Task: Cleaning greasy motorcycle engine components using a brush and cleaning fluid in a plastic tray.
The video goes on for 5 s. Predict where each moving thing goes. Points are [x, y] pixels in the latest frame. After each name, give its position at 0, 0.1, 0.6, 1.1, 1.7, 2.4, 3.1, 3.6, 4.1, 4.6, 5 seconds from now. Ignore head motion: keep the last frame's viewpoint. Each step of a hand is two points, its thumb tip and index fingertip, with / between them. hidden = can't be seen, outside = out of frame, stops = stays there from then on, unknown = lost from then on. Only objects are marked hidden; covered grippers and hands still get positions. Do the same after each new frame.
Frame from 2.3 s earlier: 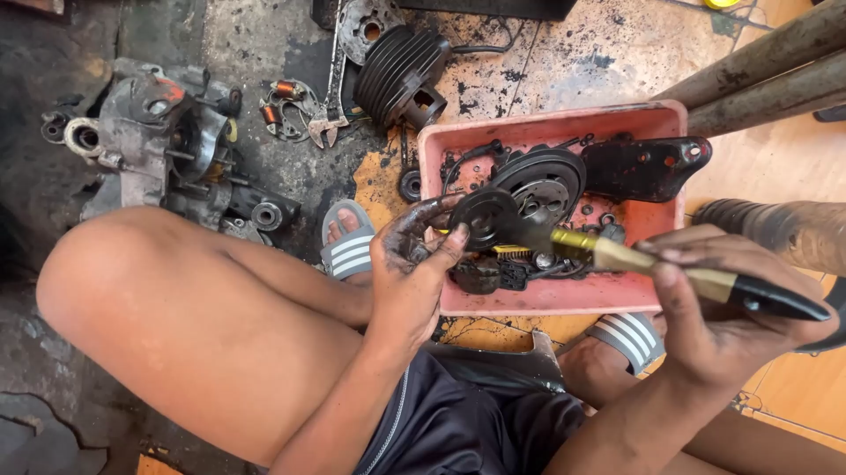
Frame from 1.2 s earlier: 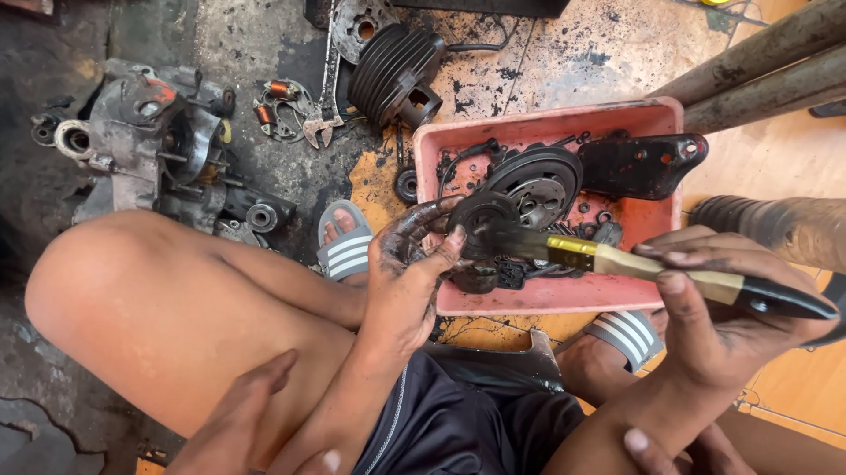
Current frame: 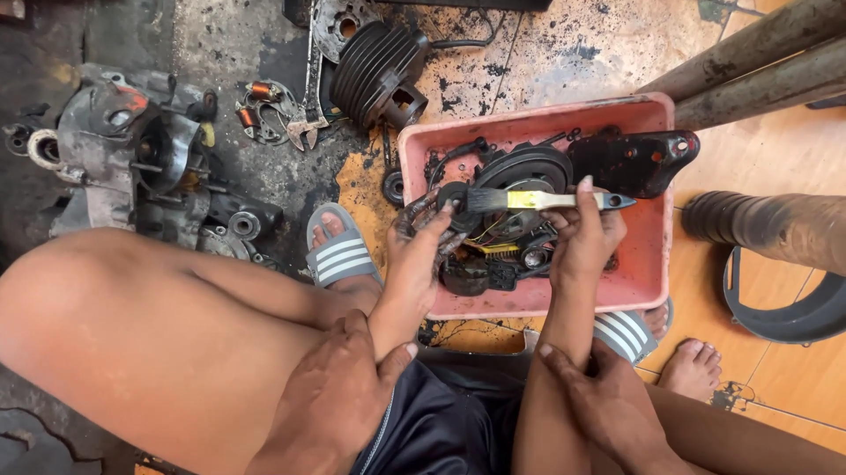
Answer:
wooden-handled paintbrush: [549, 201] [553, 199] [555, 200] [554, 199] [565, 197] [568, 197] [554, 216] [549, 198] [553, 221] [553, 208] [562, 209]
small round metal gear with centre hole: [457, 207] [459, 207] [457, 208] [461, 201] [459, 205] [454, 199] [445, 224] [448, 237] stops
left hand: [443, 220]/[425, 213] [446, 219]/[418, 215] [456, 218]/[448, 188] [440, 207]/[408, 201] [436, 211]/[413, 201] [415, 207]/[410, 195] [441, 200]/[448, 196] [457, 208]/[455, 216] [453, 208]/[453, 213] [461, 206]/[460, 215] [462, 206]/[463, 215]
right hand: [587, 183]/[581, 191] [594, 183]/[587, 191] [596, 185]/[593, 192] [607, 185]/[604, 188] [608, 192]/[607, 196] [609, 192]/[609, 196] [597, 198]/[598, 200] [584, 190]/[584, 192] [592, 202]/[594, 204] [593, 194]/[593, 195] [604, 197]/[603, 198]

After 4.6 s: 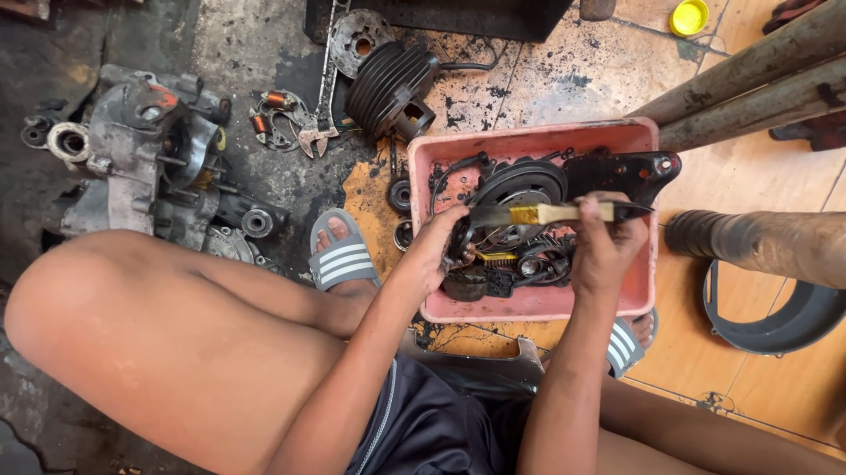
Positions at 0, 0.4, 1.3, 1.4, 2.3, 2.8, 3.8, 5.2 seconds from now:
wooden-handled paintbrush: [555, 214] [563, 215] [541, 216] [550, 211] [562, 212] [541, 213] [542, 206] [532, 216]
small round metal gear with centre hole: [459, 239] [460, 236] [461, 239] [457, 239] [457, 222] [458, 231] [468, 223] [455, 219]
left hand: [471, 209]/[469, 219] [472, 209]/[470, 219] [473, 208]/[473, 222] [468, 207]/[472, 222] [460, 194]/[467, 182] [446, 199]/[463, 207] [475, 233]/[467, 219] [468, 234]/[467, 235]
right hand: [592, 201]/[591, 203] [602, 204]/[600, 206] [567, 199]/[572, 203] [576, 198]/[582, 200] [597, 200]/[601, 206] [559, 209]/[569, 213] [565, 203]/[573, 209] [532, 223]/[546, 226]

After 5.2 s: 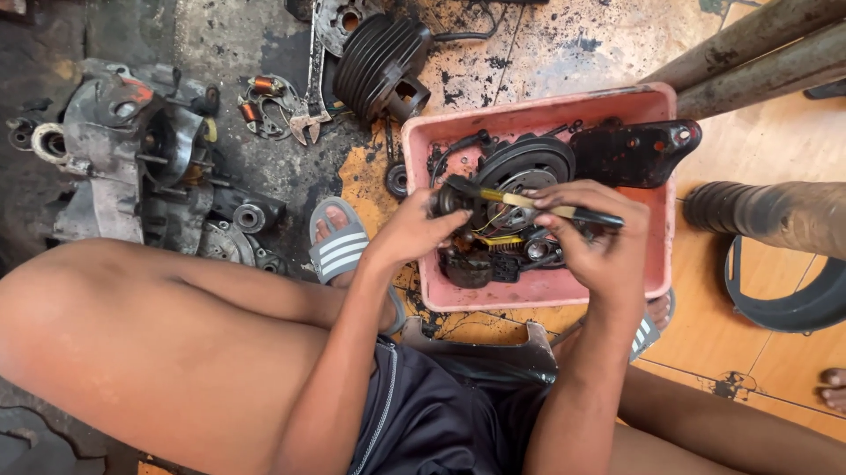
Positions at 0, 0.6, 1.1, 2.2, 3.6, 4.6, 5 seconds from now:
wooden-handled paintbrush: [527, 203] [517, 207] [510, 204] [515, 200] [513, 196] [522, 206] [529, 201]
small round metal gear with centre hole: [449, 206] [440, 198] [444, 199] [449, 200] [443, 189] [451, 178] [447, 179]
left hand: [464, 222]/[463, 223] [452, 212]/[449, 226] [458, 217]/[457, 230] [460, 221]/[453, 227] [459, 210]/[458, 214] [436, 156]/[442, 171] [434, 164]/[452, 149]
right hand: [528, 211]/[544, 213] [515, 208]/[526, 213] [503, 205]/[514, 208] [509, 197]/[519, 200] [509, 197]/[520, 201] [519, 201]/[536, 205] [537, 194]/[554, 203]

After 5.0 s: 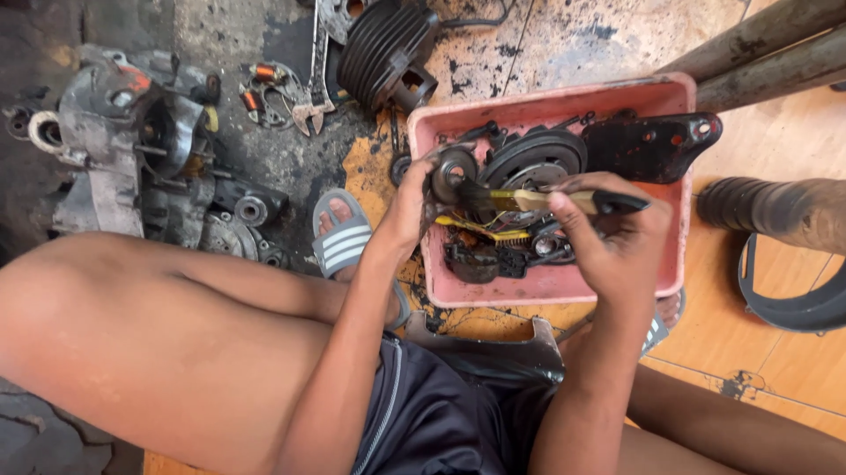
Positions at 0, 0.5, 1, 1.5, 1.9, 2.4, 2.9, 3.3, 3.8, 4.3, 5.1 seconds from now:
wooden-handled paintbrush: [542, 201] [558, 192] [542, 183] [538, 193] [549, 197] [571, 176] [556, 179] [539, 190] [533, 176] [561, 170] [574, 170]
small round metal gear with centre hole: [455, 174] [458, 174] [458, 175] [464, 181] [462, 179] [464, 180] [467, 179] [467, 177] [471, 186] [475, 184] [473, 175]
left hand: [442, 159]/[460, 143] [434, 165]/[458, 153] [433, 163]/[458, 150] [447, 155]/[478, 142] [438, 163]/[459, 148] [448, 157]/[476, 141] [447, 154]/[472, 141] [443, 164]/[462, 157] [454, 161]/[479, 159] [449, 174]/[472, 169] [444, 160]/[469, 159]
right hand: [550, 194]/[568, 203] [564, 187]/[577, 192] [559, 182]/[573, 185] [551, 187]/[562, 188] [567, 188]/[580, 195] [588, 166]/[599, 171] [582, 171]/[592, 174] [555, 178]/[574, 180] [551, 168]/[565, 173] [585, 158]/[596, 167] [591, 158]/[609, 171]

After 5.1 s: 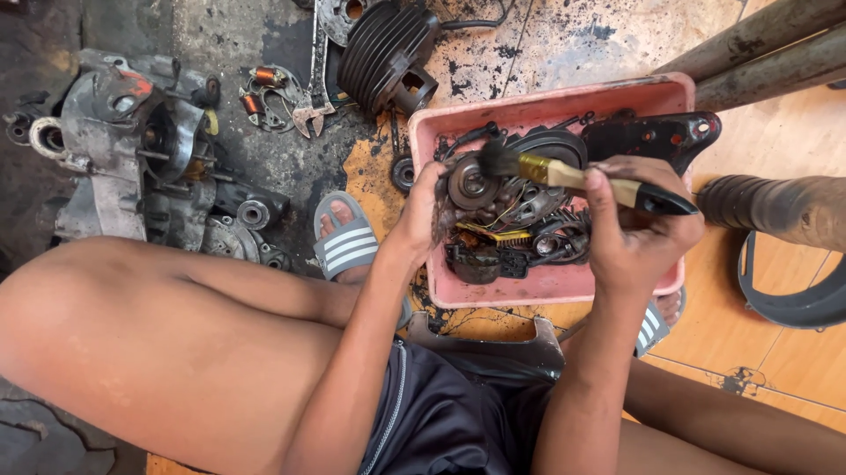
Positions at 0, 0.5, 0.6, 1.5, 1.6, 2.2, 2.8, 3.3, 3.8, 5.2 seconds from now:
wooden-handled paintbrush: [574, 178] [550, 201] [550, 192] [568, 202] [545, 207] [575, 207] [580, 199] [569, 202] [561, 205] [548, 200]
small round metal gear with centre hole: [473, 183] [470, 185] [471, 187] [472, 195] [472, 197] [477, 203] [483, 210] [475, 200] [474, 200] [463, 192]
left hand: [445, 169]/[470, 167] [436, 167]/[467, 185] [438, 166]/[469, 195] [442, 169]/[491, 180] [455, 174]/[479, 168] [451, 173]/[501, 184] [461, 175]/[508, 203] [448, 170]/[501, 175] [453, 171]/[496, 199] [471, 223]/[452, 167]
right hand: [590, 167]/[608, 179] [570, 186]/[583, 173] [566, 179]/[584, 165] [584, 186]/[598, 188] [544, 196]/[568, 196] [584, 201]/[605, 198] [593, 178]/[604, 189] [583, 187]/[592, 195] [576, 189]/[585, 192] [569, 193]/[588, 191]

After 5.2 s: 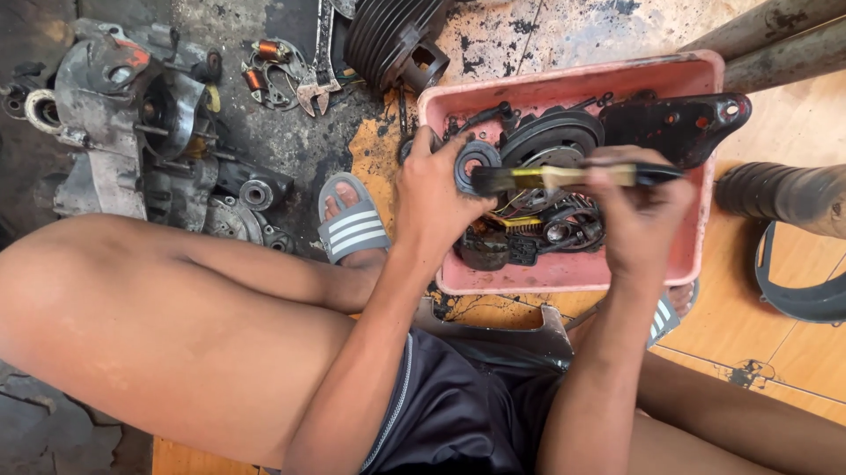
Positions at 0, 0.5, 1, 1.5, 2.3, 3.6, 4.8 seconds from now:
wooden-handled paintbrush: [568, 177] [575, 151] [554, 165] [562, 154] [560, 157] [584, 166] [600, 205]
small round metal gear with centre hole: [477, 168] [445, 149] [468, 159] [462, 158] [457, 158] [487, 176] [523, 222]
left hand: [485, 200]/[467, 140] [463, 179]/[432, 123] [478, 190]/[454, 134] [477, 183]/[453, 132] [483, 192]/[442, 126] [513, 210]/[471, 144] [540, 255]/[508, 188]
right hand: [593, 170]/[612, 168] [582, 146]/[596, 155] [584, 158]/[606, 161] [586, 148]/[607, 157] [587, 148]/[595, 152] [613, 152]/[622, 157] [603, 186]/[618, 188]

